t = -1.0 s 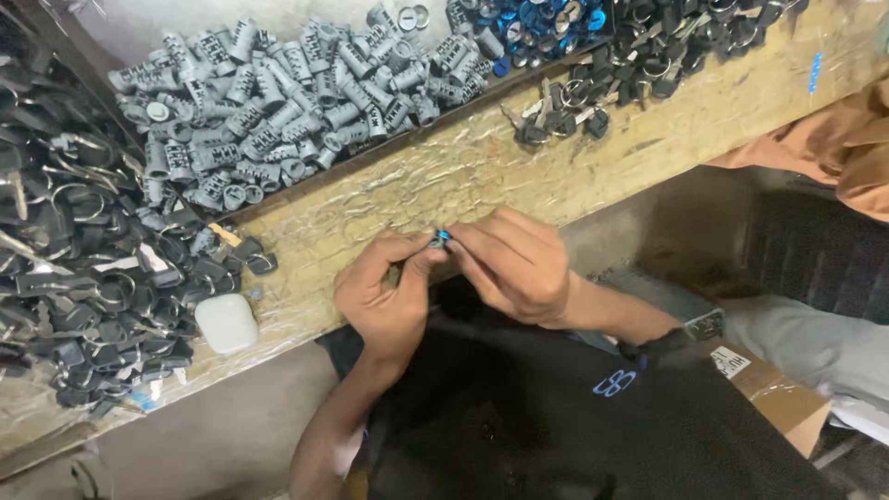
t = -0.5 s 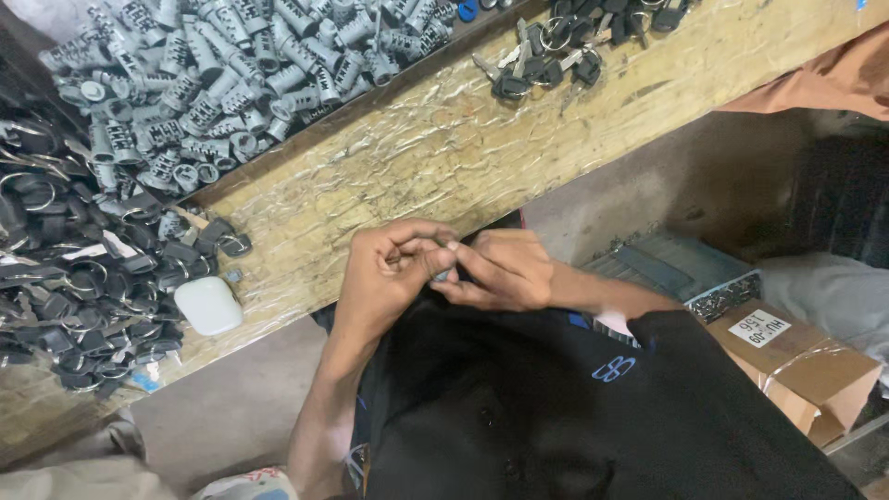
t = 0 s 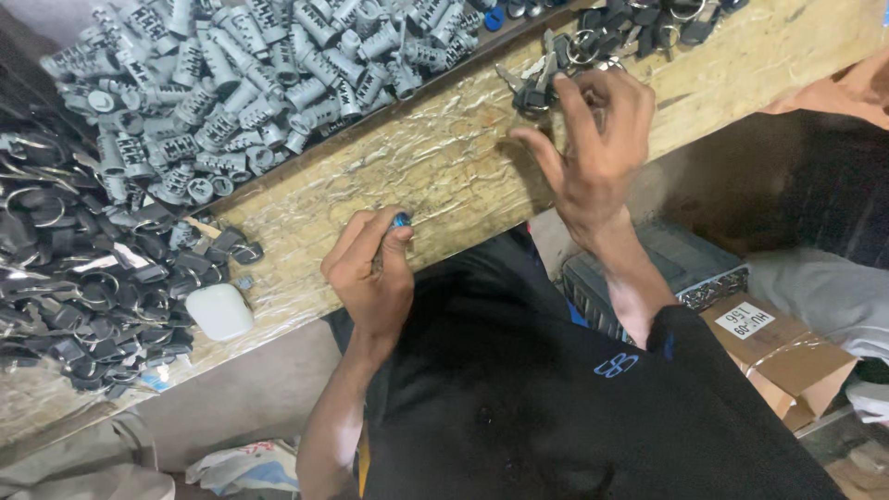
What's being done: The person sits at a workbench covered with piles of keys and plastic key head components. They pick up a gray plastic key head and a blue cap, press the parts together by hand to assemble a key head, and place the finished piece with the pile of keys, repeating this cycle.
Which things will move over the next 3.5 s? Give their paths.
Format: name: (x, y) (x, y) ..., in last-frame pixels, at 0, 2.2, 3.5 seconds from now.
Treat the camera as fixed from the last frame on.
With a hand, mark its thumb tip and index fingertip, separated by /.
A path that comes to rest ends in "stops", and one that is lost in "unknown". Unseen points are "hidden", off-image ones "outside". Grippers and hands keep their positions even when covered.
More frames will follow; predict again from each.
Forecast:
gray lock cylinder: (394, 231) (409, 174) (409, 174)
blue cap: (400, 221) (423, 179) (423, 179)
left hand: (404, 225)/(400, 211) (391, 179)/(402, 168) (380, 181)/(385, 175)
right hand: (526, 129)/(556, 98) (445, 9)/outside unknown

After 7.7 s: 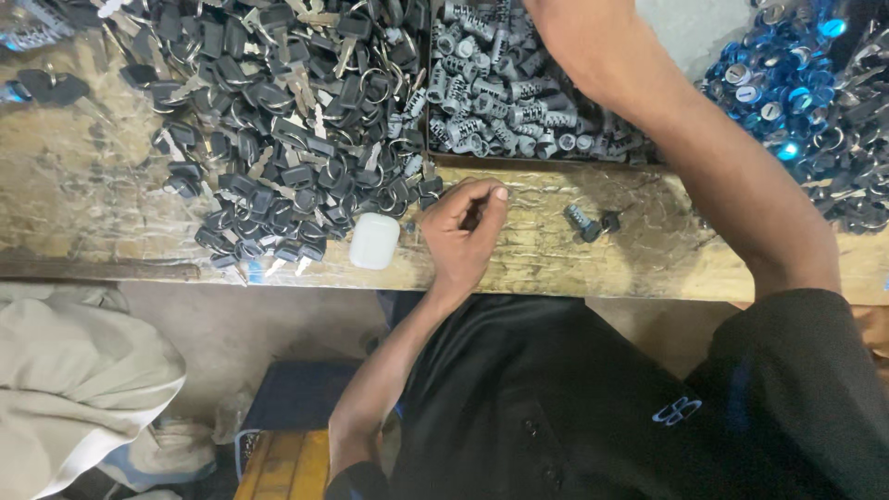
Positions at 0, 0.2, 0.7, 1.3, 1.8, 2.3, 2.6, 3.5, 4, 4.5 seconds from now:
tiny metal lock part: hidden hidden hidden hidden (554, 260) (545, 241) hidden hidden hidden hidden
left hand: (501, 191)/(502, 191) (497, 184)/(499, 184) (493, 176)/(495, 177) (507, 215)/(519, 216) (536, 254)/(551, 257) (536, 247)/(544, 243) (535, 232)/(537, 231) (532, 221)/(533, 223) (576, 253)/(586, 268) (569, 257)/(573, 265)

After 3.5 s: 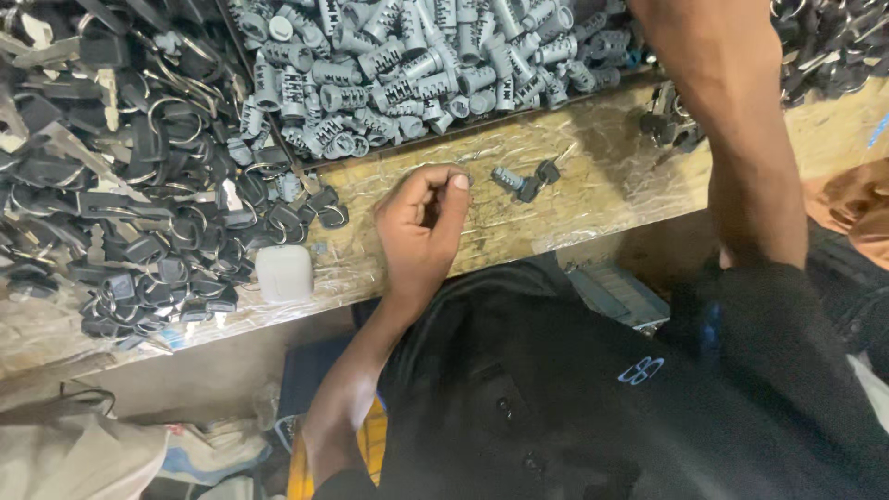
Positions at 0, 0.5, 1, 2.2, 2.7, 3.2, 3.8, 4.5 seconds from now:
gray lock cylinder: hidden (536, 208) (532, 213) (442, 189) (455, 181) (435, 172) (471, 231) (489, 251)
blue cap: hidden hidden hidden hidden hidden hidden (576, 119) (505, 236)
left hand: (461, 177)/(463, 179) (508, 212)/(524, 224) (503, 216)/(512, 221) (441, 175)/(438, 175) (456, 178)/(449, 172) (437, 173)/(431, 164) (470, 225)/(465, 219) (491, 241)/(488, 233)

